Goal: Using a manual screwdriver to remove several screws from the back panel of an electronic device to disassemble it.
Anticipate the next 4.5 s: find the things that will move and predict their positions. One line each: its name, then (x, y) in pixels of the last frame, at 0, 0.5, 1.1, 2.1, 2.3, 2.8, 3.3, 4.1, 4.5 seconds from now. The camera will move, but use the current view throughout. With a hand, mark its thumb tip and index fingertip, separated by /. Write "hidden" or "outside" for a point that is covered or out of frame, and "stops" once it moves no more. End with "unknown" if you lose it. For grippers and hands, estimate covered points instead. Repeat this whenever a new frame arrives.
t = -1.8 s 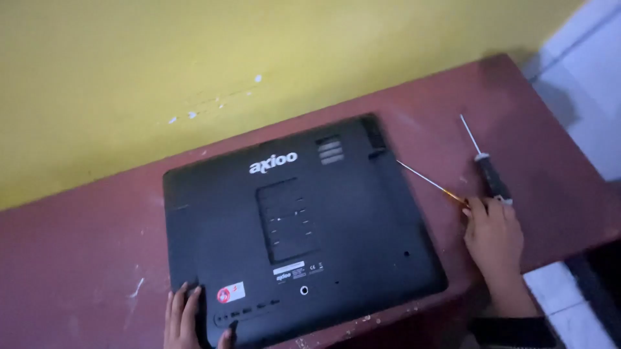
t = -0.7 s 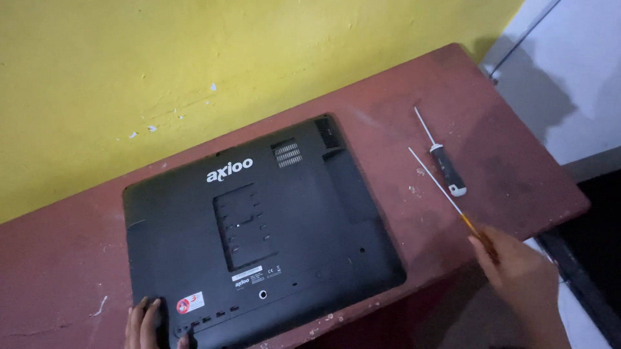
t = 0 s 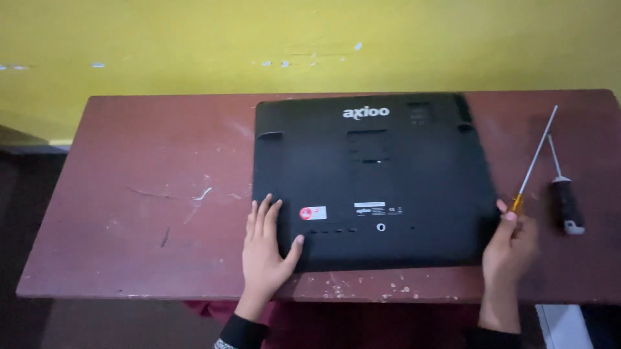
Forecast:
orange-handled screwdriver: (520, 195) (386, 237) (258, 252) (200, 273) (191, 287) (178, 297) (225, 272) (261, 261) (247, 248)
left hand: (299, 236)/(280, 203) (180, 246)/(213, 214) (187, 242)/(222, 216) (197, 247)/(227, 221) (198, 248)/(228, 222) (238, 289)/(248, 288) (261, 272)/(248, 272) (256, 274)/(258, 270) (266, 279)/(243, 266)
right hand: (513, 216)/(508, 221) (421, 259)/(433, 241) (276, 263)/(289, 245) (218, 272)/(223, 291) (205, 284)/(208, 293) (183, 296)/(176, 282) (229, 300)/(196, 252) (236, 274)/(241, 260) (235, 269)/(228, 272)

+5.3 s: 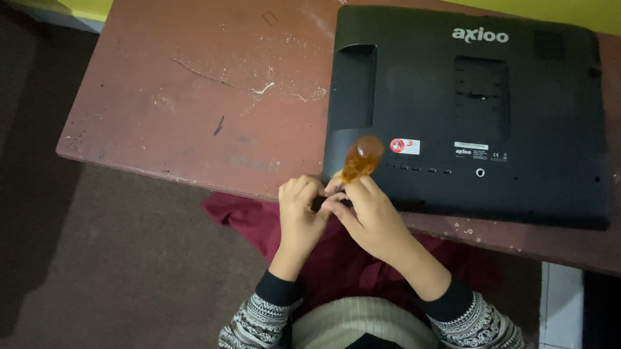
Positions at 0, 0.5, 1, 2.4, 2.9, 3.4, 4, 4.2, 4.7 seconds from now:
orange-handled screwdriver: (359, 163) (363, 162) (374, 178) (451, 149) (436, 144) (430, 147) (420, 147) (429, 149) (530, 167)
left hand: (335, 198)/(325, 199) (338, 202)/(328, 192) (342, 204)/(326, 195) (278, 179)/(273, 178) (220, 123)/(221, 123) (235, 134)/(236, 128) (231, 132)/(232, 135) (220, 151)/(214, 161) (353, 216)/(347, 132)
right hand: (328, 203)/(325, 190) (329, 186)/(330, 186) (333, 190)/(333, 186) (368, 155)/(364, 158) (369, 149)/(365, 153) (367, 154)/(364, 157) (362, 151)/(358, 156) (372, 149)/(367, 153) (480, 150)/(489, 151)

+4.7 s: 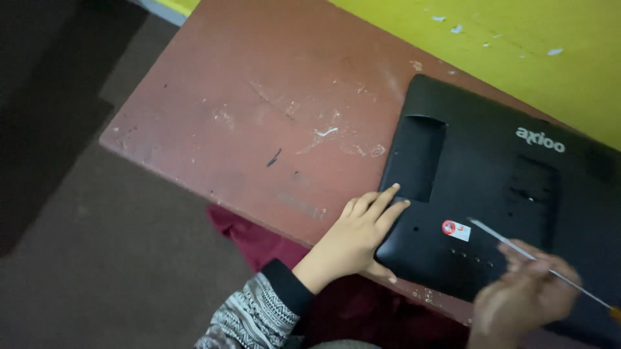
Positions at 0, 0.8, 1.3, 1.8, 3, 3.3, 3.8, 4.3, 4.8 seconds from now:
orange-handled screwdriver: (592, 296) (505, 210) (475, 208) (477, 205) (464, 194) (450, 204) (455, 209) (432, 207) (451, 196)
black Axioo all-in-one computer: (512, 208) (506, 240) stops
left hand: (390, 286)/(406, 203) outside/(406, 272) outside/(406, 273) outside/(407, 275) (377, 226)/(387, 208) (380, 195)/(396, 181) (474, 220)/(478, 207) (448, 211)/(442, 204) (474, 222)/(448, 202)
right hand: (543, 264)/(544, 260) (441, 209)/(420, 208) (425, 210)/(411, 206) (427, 210)/(413, 210) (412, 206)/(407, 207) (404, 203)/(399, 211) (410, 211)/(397, 213) (408, 212)/(396, 216) (410, 207)/(397, 224)

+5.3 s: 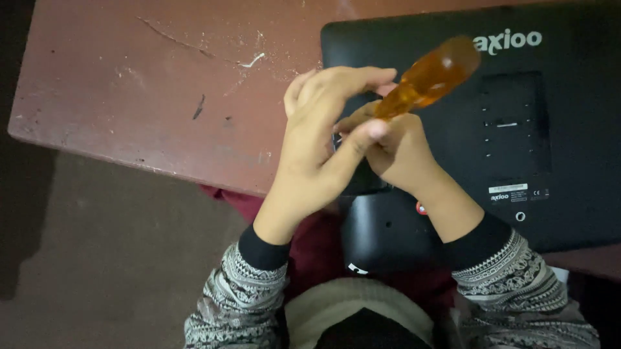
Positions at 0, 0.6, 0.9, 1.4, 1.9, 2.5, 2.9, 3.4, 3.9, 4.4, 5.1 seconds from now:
orange-handled screwdriver: (409, 94) (396, 91) (392, 121) (396, 98) (391, 89) (393, 122) (395, 124) (398, 128) (392, 112) (375, 100) (394, 121)
left hand: (382, 122)/(391, 82) (376, 118)/(368, 101) (369, 126)/(352, 135) (377, 126)/(358, 125) (357, 126)/(360, 124) (369, 136)/(350, 132) (365, 133)/(353, 136) (361, 138)/(352, 137) (367, 134)/(360, 134) (359, 132)/(347, 127) (367, 138)/(347, 136)
right hand: (355, 127)/(339, 130) (365, 135)/(358, 137) (346, 149)/(345, 144) (357, 136)/(347, 133) (353, 139)/(353, 135) (347, 147)/(342, 138) (347, 148)/(345, 141) (348, 140)/(348, 136) (351, 136)/(347, 132) (351, 133)/(353, 141) (351, 130)/(350, 131)

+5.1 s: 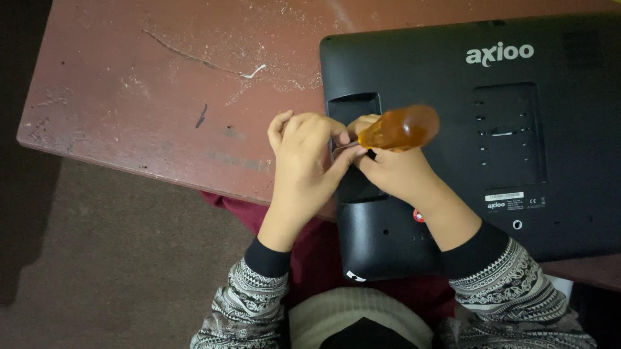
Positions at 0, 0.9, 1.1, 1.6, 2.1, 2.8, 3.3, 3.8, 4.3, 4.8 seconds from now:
orange-handled screwdriver: (388, 132) (411, 95) (416, 94) (422, 90) (430, 101) (432, 103) (441, 111) (442, 115) (434, 128) (440, 138)
left hand: (362, 149)/(343, 146) (338, 159)/(334, 148) (338, 153)/(335, 150) stops
right hand: (347, 140)/(346, 141) (340, 138)/(336, 142) (342, 136)/(339, 144) (344, 135)/(343, 137) (352, 139)/(348, 138) (352, 140)/(350, 138) (358, 143)/(345, 127) (351, 145)/(350, 130) (349, 143)/(343, 139) (347, 148)/(341, 144)

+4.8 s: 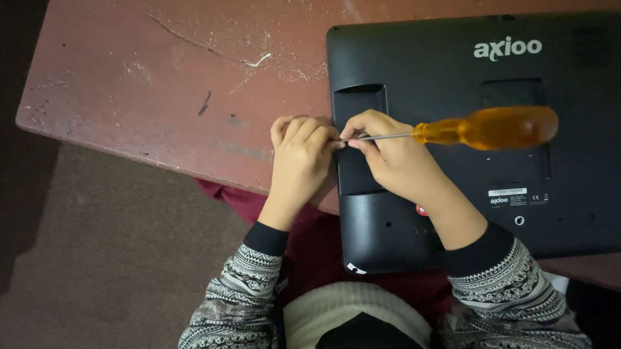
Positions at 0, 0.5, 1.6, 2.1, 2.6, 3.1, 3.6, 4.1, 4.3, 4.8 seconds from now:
orange-handled screwdriver: (446, 132) (460, 101) (512, 87) (513, 87) (489, 98) (474, 79) (460, 82) (492, 80) (550, 71) (594, 55)
left hand: (343, 143)/(335, 140) (344, 141)/(338, 138) (342, 130)/(344, 126) (343, 138)/(323, 139) (215, 131)/(210, 130) (217, 112)/(219, 110) (218, 110)/(216, 107) (174, 123)/(172, 107) (364, 238)/(352, 178) (345, 278)/(380, 227)
right hand: (352, 140)/(346, 135) (358, 133)/(353, 126) (385, 105)/(386, 102) (385, 104)/(387, 101) (375, 111)/(374, 104) (378, 99)/(376, 95) (373, 104)/(373, 98) (387, 100)/(390, 94) (470, 52)/(484, 57) (483, 47)/(489, 50)

